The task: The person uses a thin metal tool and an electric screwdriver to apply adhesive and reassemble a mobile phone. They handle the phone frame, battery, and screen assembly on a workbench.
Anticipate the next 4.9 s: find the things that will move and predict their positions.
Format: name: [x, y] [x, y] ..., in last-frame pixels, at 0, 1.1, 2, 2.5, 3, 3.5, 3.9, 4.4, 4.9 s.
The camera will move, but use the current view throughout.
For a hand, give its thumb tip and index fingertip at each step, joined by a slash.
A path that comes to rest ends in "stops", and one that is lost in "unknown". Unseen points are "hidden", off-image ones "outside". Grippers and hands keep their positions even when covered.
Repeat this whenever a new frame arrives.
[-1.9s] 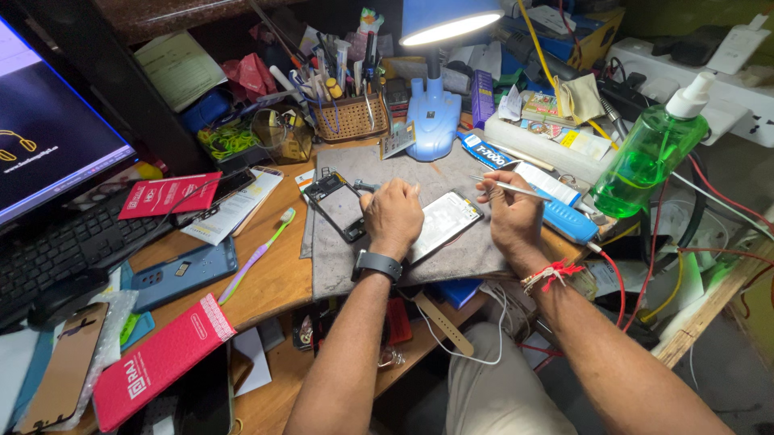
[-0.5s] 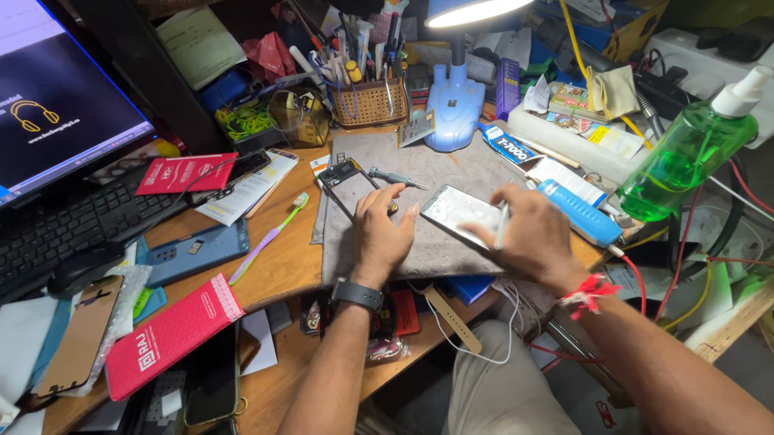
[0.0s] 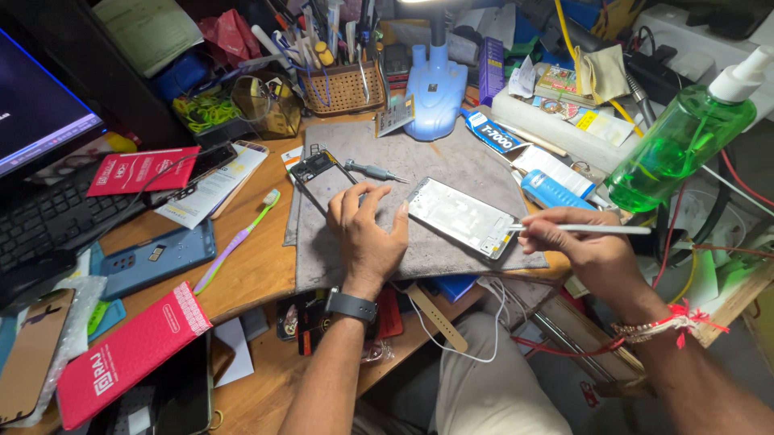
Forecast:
silver-backed phone screen assembly: [462, 217] [459, 202] [462, 221] [449, 220] stops
thin metal tool: [580, 228] [531, 202] [566, 221] [543, 253] [550, 251] stops
left hand: [405, 211]/[390, 191] [503, 255]/[494, 245] [413, 207]/[392, 188] [432, 225]/[400, 195] [422, 215]/[396, 195] [429, 229]/[392, 204] stops
right hand: [541, 226]/[527, 224] [480, 229]/[498, 189] [522, 234]/[520, 229] [504, 261]/[501, 251] [506, 266]/[509, 255] [505, 269]/[506, 258] stops

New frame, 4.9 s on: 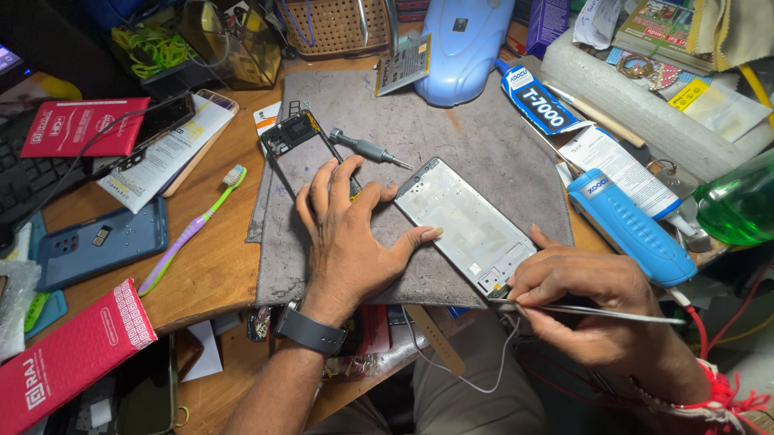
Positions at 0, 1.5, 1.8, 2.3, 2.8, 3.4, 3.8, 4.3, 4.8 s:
thin metal tool: [590, 312] [526, 301] [542, 306] [524, 287] [545, 316] [536, 305] [527, 283] [537, 263] [536, 263]
right hand: [526, 313]/[533, 306] [475, 290]/[481, 284] [481, 292]/[487, 289] [480, 283]/[482, 275] [487, 301]/[490, 297] [481, 296]/[485, 295] [482, 286]/[478, 280] [479, 274]/[475, 268] [478, 273]/[478, 271]

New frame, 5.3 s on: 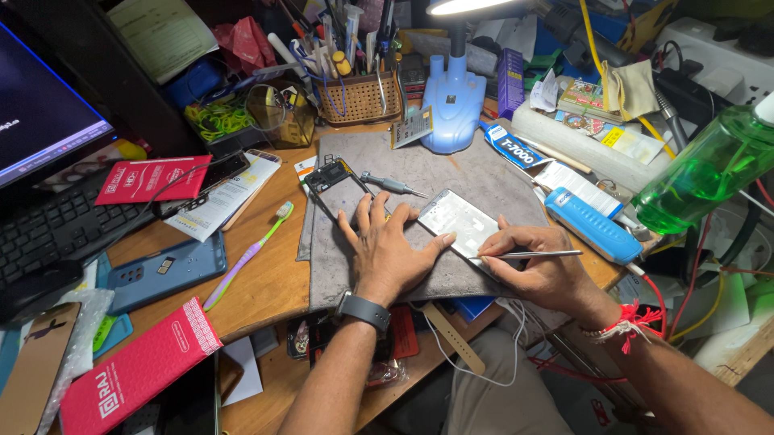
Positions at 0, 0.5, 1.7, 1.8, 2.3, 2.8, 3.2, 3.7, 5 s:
silver-backed phone screen assembly: [463, 227] [466, 226] [450, 215] [443, 208] [478, 239] stops
thin metal tool: [527, 254] [510, 256] [486, 230] [471, 221] [534, 200] [525, 213] [519, 221] stops
blue electric screwdriver: [593, 226] [593, 226] [593, 226] [593, 226] [593, 226] [593, 226] [572, 216] [584, 412] [545, 401]
left hand: [452, 240]/[416, 220] [424, 221]/[419, 221] [416, 219]/[414, 215] [416, 218]/[414, 215] [415, 221]/[413, 217] [421, 224]/[408, 198] [426, 224]/[411, 203] [455, 248]/[423, 201] [458, 249]/[422, 205]
right hand: [487, 262]/[487, 259] [480, 256]/[479, 251] [451, 233]/[451, 230] [447, 230]/[448, 226] [478, 207]/[476, 204] [558, 250]/[568, 249] [556, 229]/[580, 202] [577, 352]/[542, 369] [526, 337]/[506, 364]

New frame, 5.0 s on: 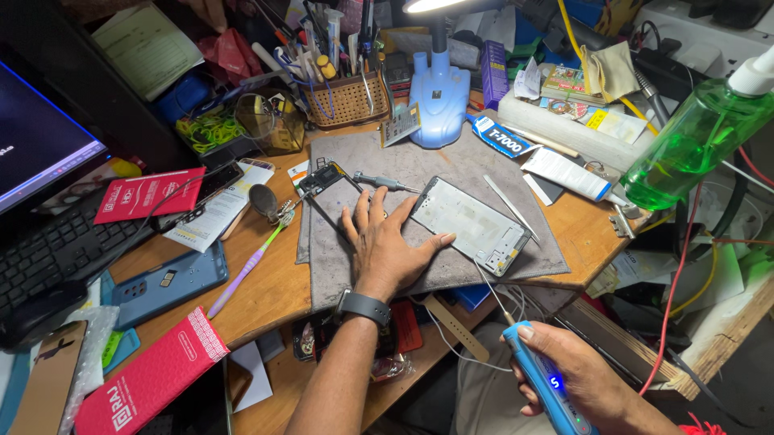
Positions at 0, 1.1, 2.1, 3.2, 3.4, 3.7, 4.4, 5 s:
blue electric screwdriver: [548, 382] [540, 383] [539, 375] [523, 361] [523, 361] [525, 356] [508, 336] [486, 320]
left hand: [452, 241]/[414, 200] [450, 238]/[415, 200] [450, 238]/[415, 200] [451, 238]/[416, 200] [432, 224]/[417, 200] [413, 217]/[407, 204] [417, 220]/[409, 216] [417, 221]/[409, 216]
right hand: [525, 320]/[508, 349] [522, 326]/[514, 354] [518, 319]/[507, 350] [506, 308]/[501, 340] [504, 306]/[501, 338] [503, 300]/[497, 331] [496, 287]/[475, 313] [483, 274]/[462, 305]

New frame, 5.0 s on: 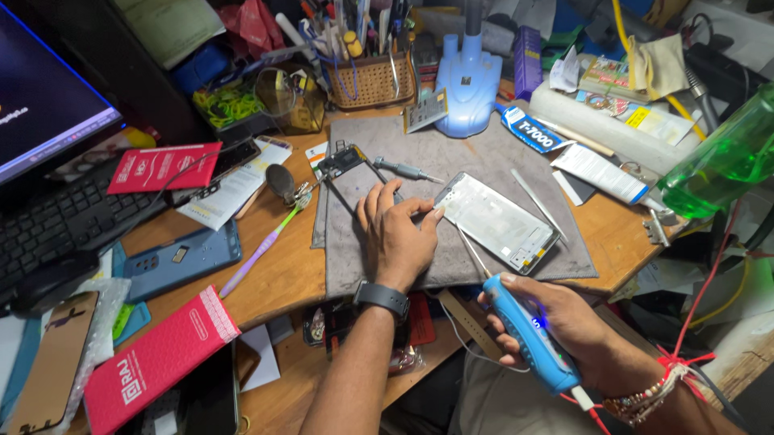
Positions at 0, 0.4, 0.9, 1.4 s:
blue electric screwdriver: [531, 332] [519, 325] [511, 321] [589, 262]
right hand: [508, 274]/[482, 304] [498, 272]/[477, 295] [490, 269]/[470, 293] [562, 261]/[581, 260]

